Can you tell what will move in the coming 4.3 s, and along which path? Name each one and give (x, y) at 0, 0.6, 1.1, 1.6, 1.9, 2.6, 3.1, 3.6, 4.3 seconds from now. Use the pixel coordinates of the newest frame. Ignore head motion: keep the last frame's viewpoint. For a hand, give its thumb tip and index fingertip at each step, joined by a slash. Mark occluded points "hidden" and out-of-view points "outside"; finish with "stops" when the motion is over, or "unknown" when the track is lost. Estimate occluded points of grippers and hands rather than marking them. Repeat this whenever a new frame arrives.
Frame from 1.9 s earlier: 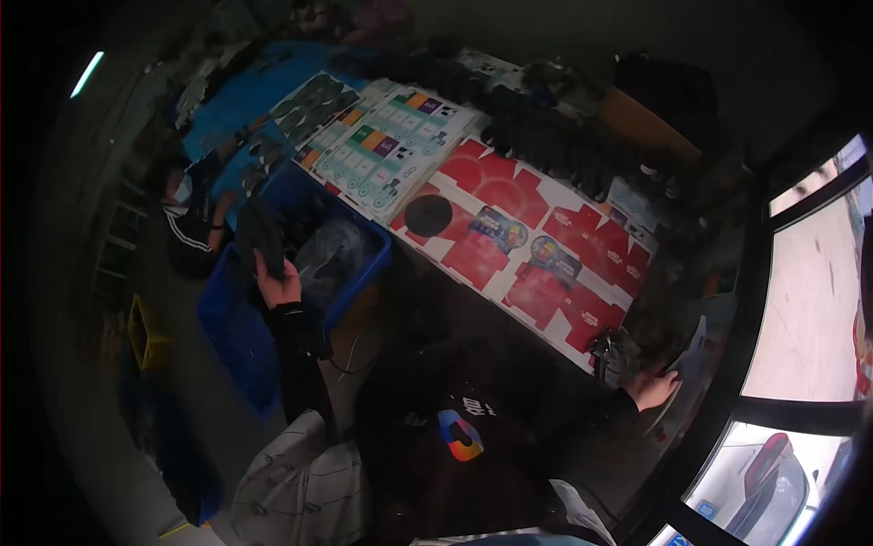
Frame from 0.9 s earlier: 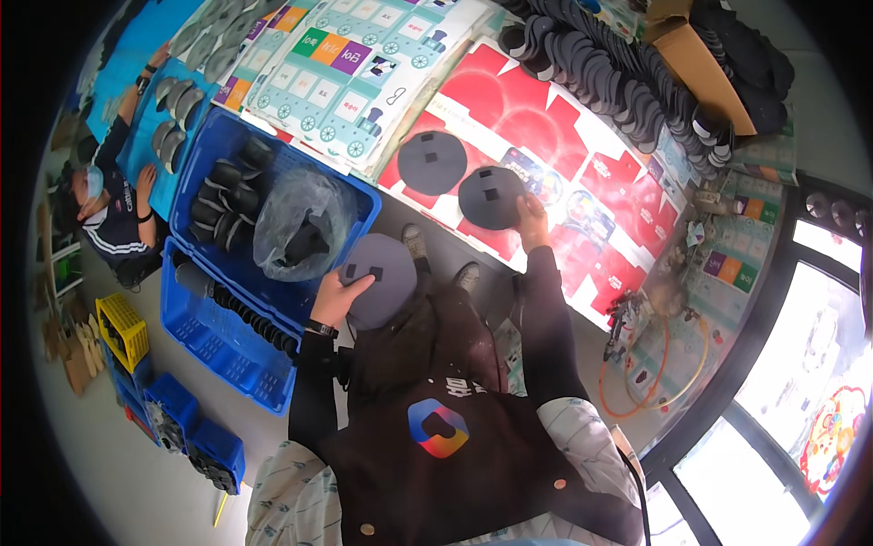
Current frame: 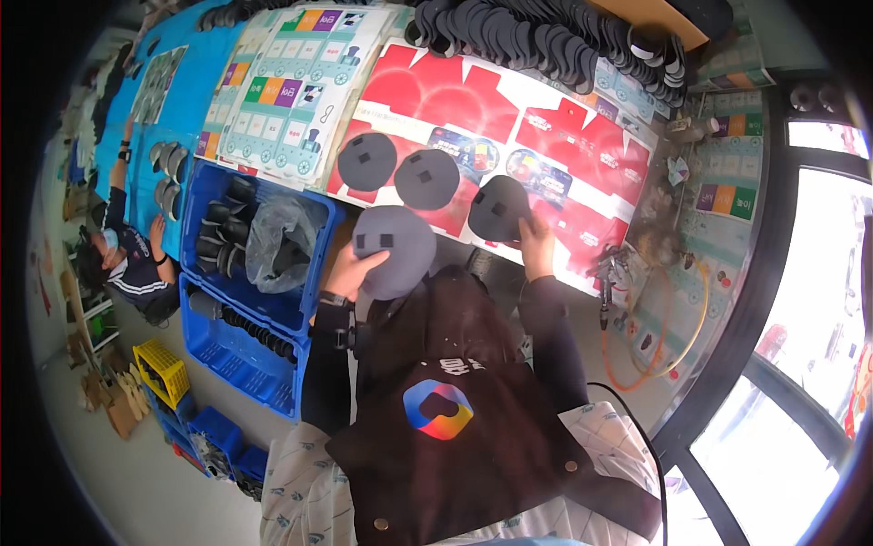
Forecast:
stack of dark gray fabric discs: (394, 251) (401, 255) (436, 247) (423, 258) (411, 266) (419, 239) (340, 229) (335, 226) (352, 207)
dark gray fabric disc: (499, 209) (480, 203) (487, 201) stops
dark gray fabric disc: hidden hidden hidden hidden hidden hidden (404, 118) (391, 98) (392, 98)
left hand: (388, 253)/(385, 235) (391, 260)/(387, 239) (421, 251)/(423, 239) (415, 258)/(415, 237) (401, 268)/(398, 246) (404, 235)/(405, 224) (318, 224)/(326, 223) (313, 221)/(322, 220) (343, 211)/(339, 187)
right hand: (522, 217)/(522, 207) (502, 210)/(499, 204) (457, 238)/(459, 218) (565, 226)/(564, 225) (564, 228)/(561, 226) (443, 224)/(459, 214) (423, 112)/(432, 109) (384, 113)/(409, 102) (478, 110)/(485, 108)

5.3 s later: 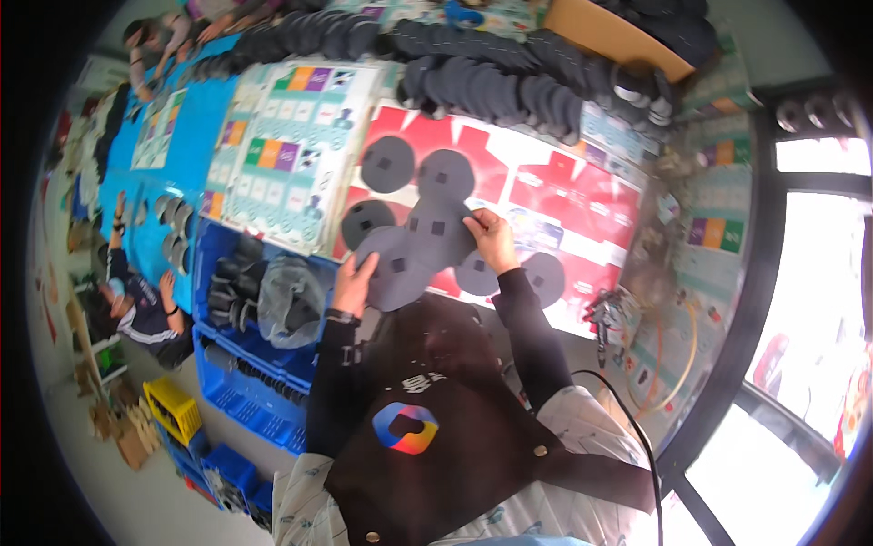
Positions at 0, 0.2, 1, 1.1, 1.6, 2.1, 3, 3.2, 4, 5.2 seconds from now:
stack of dark gray fabric discs: (394, 268) (383, 274) (427, 268) (436, 265) (415, 272) (426, 276) (406, 267) (389, 267) (405, 272) hidden
dark gray fabric disc: (441, 231) (500, 202) stops
left hand: (374, 256)/(377, 248) (361, 264)/(364, 254) (409, 260)/(406, 246) (418, 259)/(413, 242) (399, 265)/(399, 252) (413, 269)/(412, 254) (393, 258)/(392, 244) (378, 261)/(376, 245) (382, 264)/(383, 257) (358, 236)/(379, 234)
right hand: (468, 220)/(472, 219) (524, 199)/(523, 197) (452, 266)/(455, 254) (459, 261)/(465, 259) (578, 228)/(577, 221) (572, 221)/(587, 220) (621, 224)/(618, 225) (624, 219)/(624, 218) (597, 234)/(590, 232) (583, 284)/(570, 266)

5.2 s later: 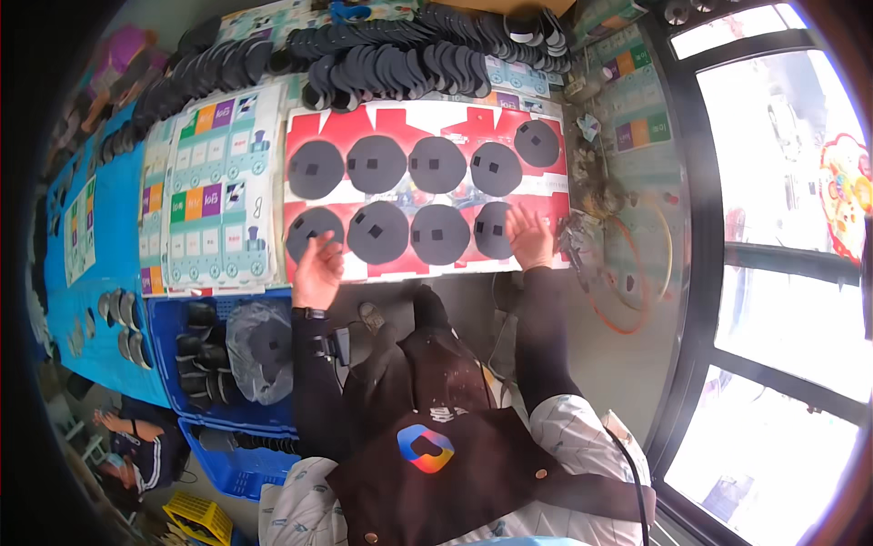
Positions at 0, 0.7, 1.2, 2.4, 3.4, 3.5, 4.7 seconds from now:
spray gun with orange hoses: (567, 239) (567, 239) (567, 239) (579, 254) (391, 266) (376, 267) (310, 233)
left hand: (309, 245)/(329, 235) (442, 147)/(447, 149) (342, 149)/(360, 139) (279, 312)/(286, 311) (278, 350)/(282, 343) (276, 353)/(280, 346) (276, 373)/(279, 366)
right hand: (541, 216)/(521, 205) (547, 142)/(534, 134) (454, 146)/(440, 144) (548, 234)/(558, 221) (420, 274)/(412, 259) (397, 275)/(394, 259) (332, 237)/(331, 229)

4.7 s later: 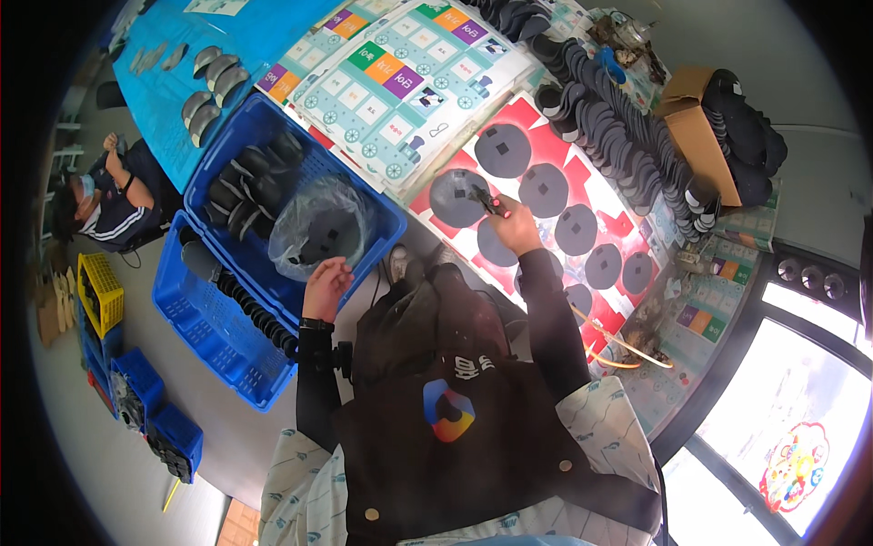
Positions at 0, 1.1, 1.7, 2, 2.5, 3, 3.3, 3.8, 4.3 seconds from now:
spray gun with orange hoses: (491, 203) (512, 230) (479, 215) (479, 223) (502, 223) (493, 235) (493, 229) (547, 169) (543, 160)
left hand: (335, 264)/(341, 261) (333, 264)/(339, 259) (332, 271)/(337, 266) (332, 272)/(338, 267) (333, 271)/(339, 267) (335, 268)/(342, 264) (335, 265)/(342, 262) (323, 276)/(328, 269) (326, 279)/(331, 274)
right hand: (491, 217)/(493, 209) (510, 237)/(511, 233) (490, 224)/(493, 217) (490, 228)/(491, 217) (506, 225)/(508, 219) (501, 242)/(500, 232) (499, 239)/(498, 228) (541, 181)/(540, 177) (540, 170)/(537, 166)

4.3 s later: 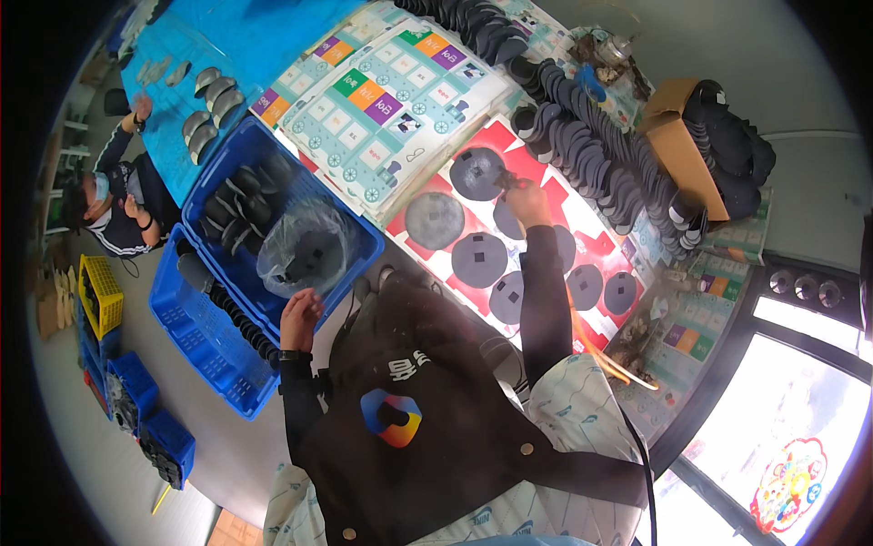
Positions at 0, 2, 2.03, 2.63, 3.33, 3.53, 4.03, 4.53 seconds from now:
spray gun with orange hoses: (507, 182) (512, 177) (512, 176) (523, 195) (504, 207) (515, 201) (513, 273) (501, 284)
left hand: (305, 295)/(310, 291) (307, 297)/(312, 292) (307, 297)/(312, 293) (308, 293)/(313, 288) (310, 290)/(315, 285) (311, 291)/(316, 286) (315, 282)/(322, 278) (317, 275)/(325, 271)
right hand: (511, 192)/(510, 188) (512, 189)/(514, 180) (514, 189)/(515, 180) (521, 201)/(522, 194) (506, 218)/(506, 218) (519, 208)/(521, 203) (514, 290)/(513, 284) (502, 292)/(504, 285)

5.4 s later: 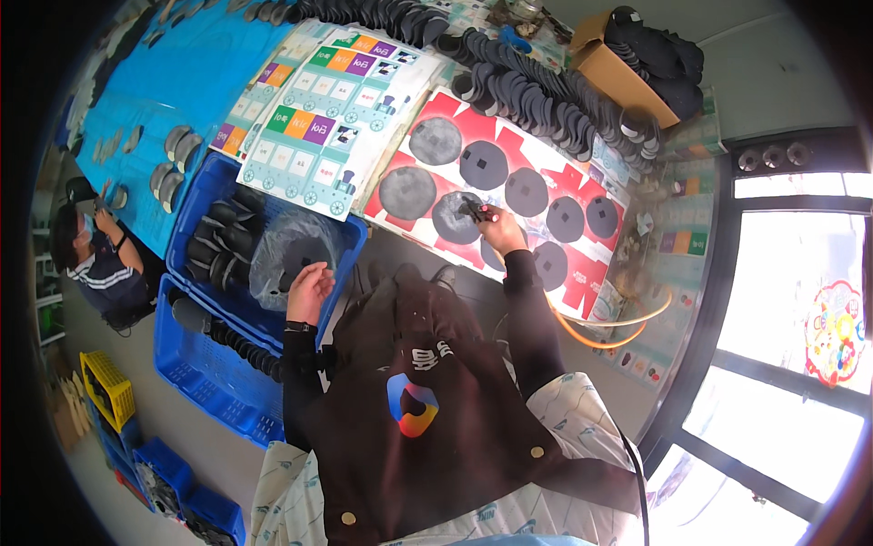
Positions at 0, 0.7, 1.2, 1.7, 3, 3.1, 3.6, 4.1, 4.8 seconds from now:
spray gun with orange hoses: (479, 212) (493, 213) (501, 229) (491, 238) (517, 183) (514, 179) (518, 165) (506, 166) (511, 155)
left hand: (318, 269)/(323, 265) (332, 272)/(338, 268) (339, 269)/(344, 265) (337, 269)/(343, 265) (338, 273)/(343, 269) (336, 275)/(341, 271) stops
right hand: (483, 222)/(484, 215) (497, 222)/(497, 215) (508, 237)/(505, 226) (494, 254)/(491, 250) (518, 194)/(517, 192) (521, 184)/(521, 180) (523, 172)/(519, 171) (514, 177)/(513, 174) (519, 169)/(516, 165)

